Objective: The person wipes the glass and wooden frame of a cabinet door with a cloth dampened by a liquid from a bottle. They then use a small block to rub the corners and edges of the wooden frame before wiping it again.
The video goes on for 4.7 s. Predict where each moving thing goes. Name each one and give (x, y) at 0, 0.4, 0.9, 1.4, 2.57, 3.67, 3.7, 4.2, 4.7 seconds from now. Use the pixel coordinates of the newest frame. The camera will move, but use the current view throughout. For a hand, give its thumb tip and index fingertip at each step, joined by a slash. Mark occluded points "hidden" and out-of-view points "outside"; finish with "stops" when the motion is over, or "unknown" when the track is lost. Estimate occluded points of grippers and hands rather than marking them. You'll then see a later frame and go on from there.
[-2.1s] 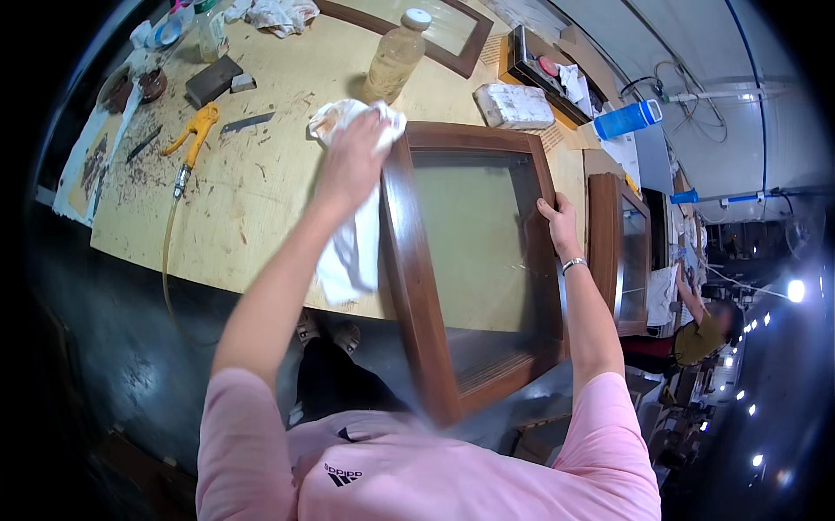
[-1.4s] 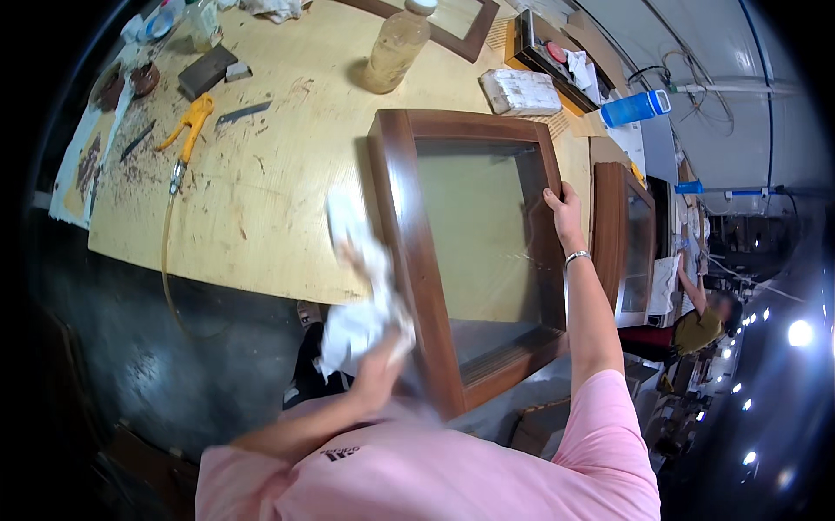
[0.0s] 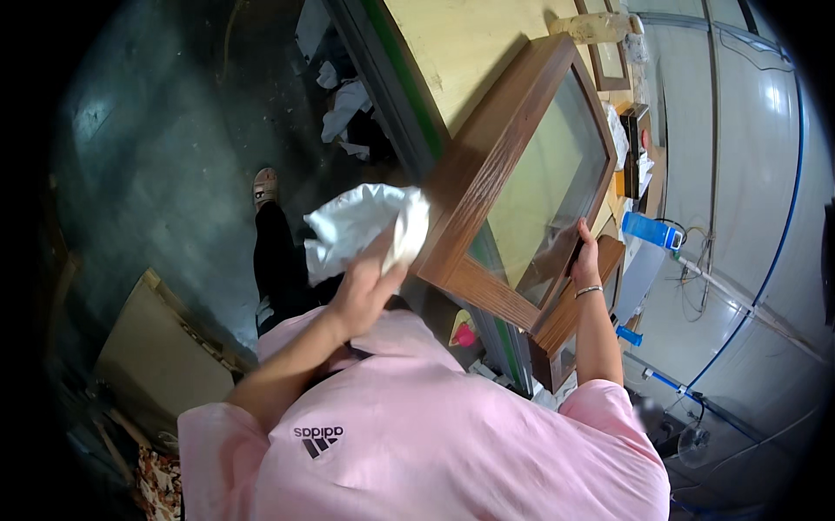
stained white cloth: (368, 228) (371, 206) (370, 212) (481, 171) (503, 58) (489, 35) (489, 34) (537, 64) (491, 436)
white-capped bottle of yellowish liquid: (594, 27) (594, 27) (594, 27) (594, 27) (593, 28) outside outside outside outside
left hand: (401, 259)/(407, 229) (360, 261)/(374, 239) (352, 239)/(368, 237) (447, 165)/(470, 158) (575, 38)/(585, 20) outside outside outside outside
right hand: (584, 216)/(570, 220) (583, 220)/(569, 222) (578, 221)/(563, 225) (544, 224)/(551, 101) (523, 86)/(512, 69) (534, 53)/(522, 32) (533, 54)/(522, 33) (562, 117)/(544, 77) outside/(515, 489)

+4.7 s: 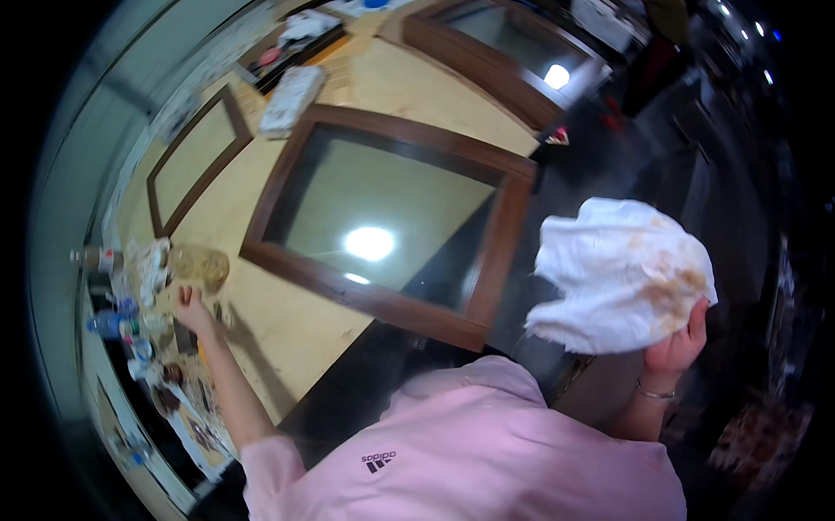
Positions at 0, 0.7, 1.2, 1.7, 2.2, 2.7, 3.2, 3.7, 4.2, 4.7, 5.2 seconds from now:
stained white cloth: (624, 277) (517, 181) (505, 213) (488, 273) (478, 261) (468, 329) (507, 258) (530, 216) (532, 208) (505, 228) (433, 369)
left hand: (197, 288)/(183, 283) (472, 321)/(467, 271) (464, 325)/(459, 276) (480, 323)/(473, 275) (473, 310)/(471, 274) (475, 305)/(476, 275) (469, 302)/(476, 272) (457, 306)/(457, 274) (456, 310)/(455, 278) (458, 302)/(453, 276) (441, 387)/(445, 351)
right hand: (705, 305)/(687, 265) (488, 205)/(487, 196) (468, 255)/(480, 220) (469, 322)/(458, 290) (447, 312)/(465, 285) (450, 377)/(454, 352) (466, 297)/(480, 270) (488, 237)/(499, 215) (483, 235)/(500, 209) (471, 296)/(486, 264) (461, 396)/(444, 377)

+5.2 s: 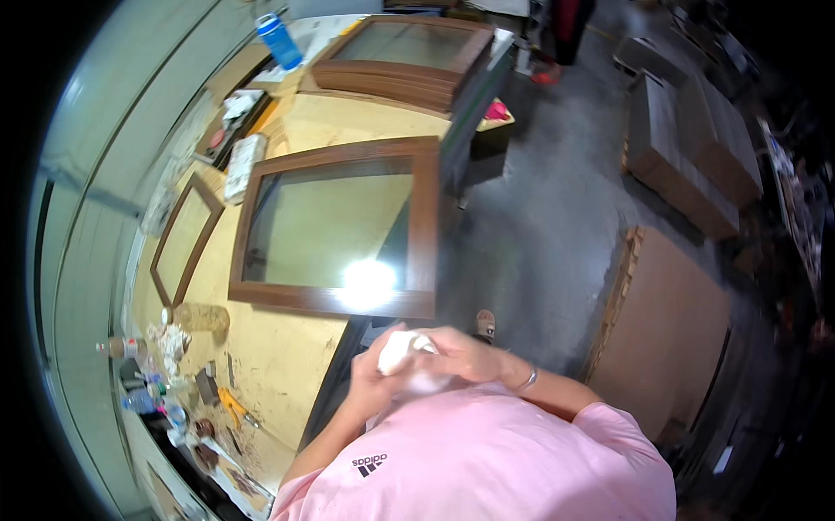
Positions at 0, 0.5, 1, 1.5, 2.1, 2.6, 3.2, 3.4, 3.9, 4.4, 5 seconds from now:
stained white cloth: (407, 354) (254, 369) (236, 359) stops
stack of wood-framed glass cabinet doors: (335, 228) (337, 236) (342, 241) (323, 219) (287, 175) (300, 208) (313, 155) (311, 158) (327, 195) (344, 231) (350, 224)
left hand: (410, 365)/(403, 329) (218, 354)/(204, 342) (230, 221)/(246, 233) (235, 216)/(257, 221) (218, 310)/(211, 300) (245, 351)/(230, 338) (219, 158)/(213, 155) (237, 158)/(233, 161) (221, 235)/(225, 249) (229, 297)/(243, 316) (243, 304)/(262, 320)
right hand: (413, 361)/(397, 349) (434, 189)/(431, 198) (440, 176)/(435, 184) (430, 152)/(421, 154) (360, 70)/(345, 45) (381, 81)/(368, 71) (336, 36)/(327, 44) (335, 36)/(327, 45) (363, 31)/(334, 49) (378, 114)/(382, 129) (387, 106)/(394, 125)

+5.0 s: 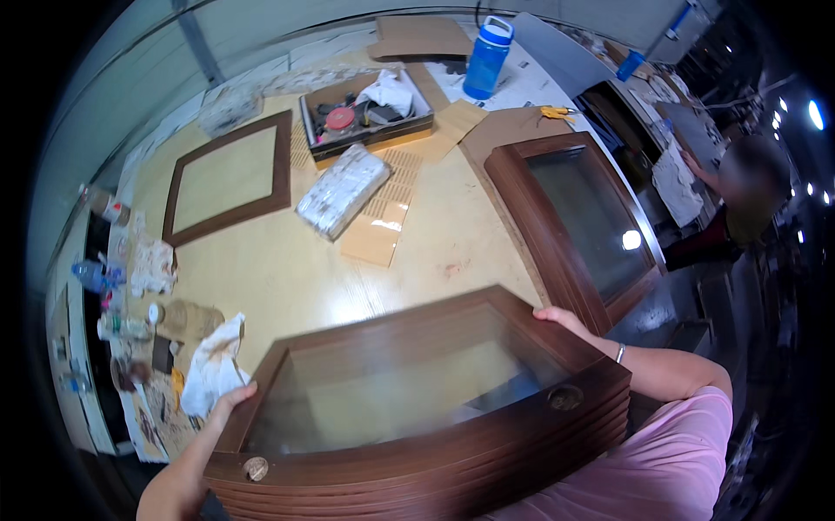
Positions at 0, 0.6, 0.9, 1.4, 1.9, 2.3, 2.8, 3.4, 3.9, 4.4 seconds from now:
stack of wood-framed glass cabinet doors: (411, 397) (391, 478) outside outside hidden outside outside outside outside outside
left hand: (255, 383)/(263, 386) (322, 497)/(290, 465) outside outside outside outside outside outside outside outside
right hand: (536, 309)/(522, 325) (547, 272)/(526, 260) (461, 339)/(473, 339) outside outside outside outside outside outside outside

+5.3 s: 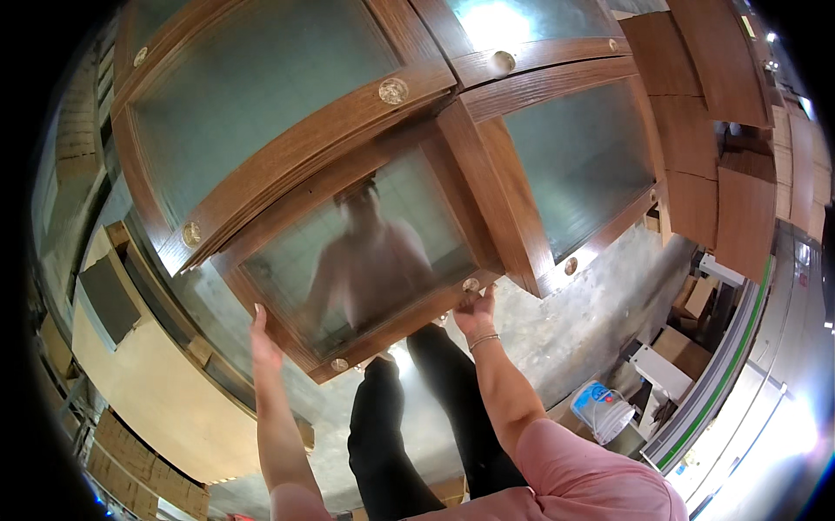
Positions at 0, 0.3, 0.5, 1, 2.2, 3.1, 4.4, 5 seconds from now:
stack of wood-framed glass cabinet doors: (359, 254) (365, 252) (369, 248) (342, 271) (342, 271) (342, 271) hidden hidden
left hand: (257, 306)/(269, 300) (240, 319)/(263, 305) (244, 321)/(263, 312) (280, 338)/(287, 337) (491, 514)/(496, 505) outside outside outside
right hand: (493, 278)/(471, 271) (485, 274)/(468, 268) (482, 273)/(462, 265) (497, 305)/(483, 308) (389, 496)/(391, 484) outside/(361, 517) outside outside

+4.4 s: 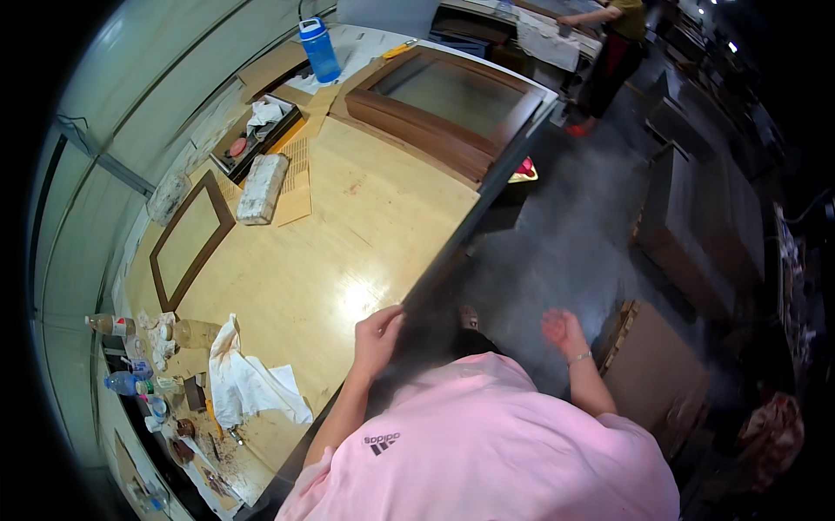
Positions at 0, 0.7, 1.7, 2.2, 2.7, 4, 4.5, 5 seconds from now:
stack of wood-framed glass cabinet doors: (446, 107) (446, 107) (455, 109) (471, 121) (490, 141) (375, 146) (290, 211) (308, 226)
left hand: (400, 318)/(400, 309) (365, 113)/(364, 114) (379, 74)/(370, 92) (387, 92)/(385, 107) (401, 115)/(410, 123) (262, 245)/(286, 235) (221, 366)/(228, 339) (234, 388)/(230, 352)
right hand: (560, 308)/(550, 310) (537, 145)/(522, 157) (539, 146)/(525, 148) (561, 146)/(542, 140) (586, 172)/(567, 169) (490, 75)/(471, 84) (399, 112)/(386, 114) (392, 145)/(385, 131)

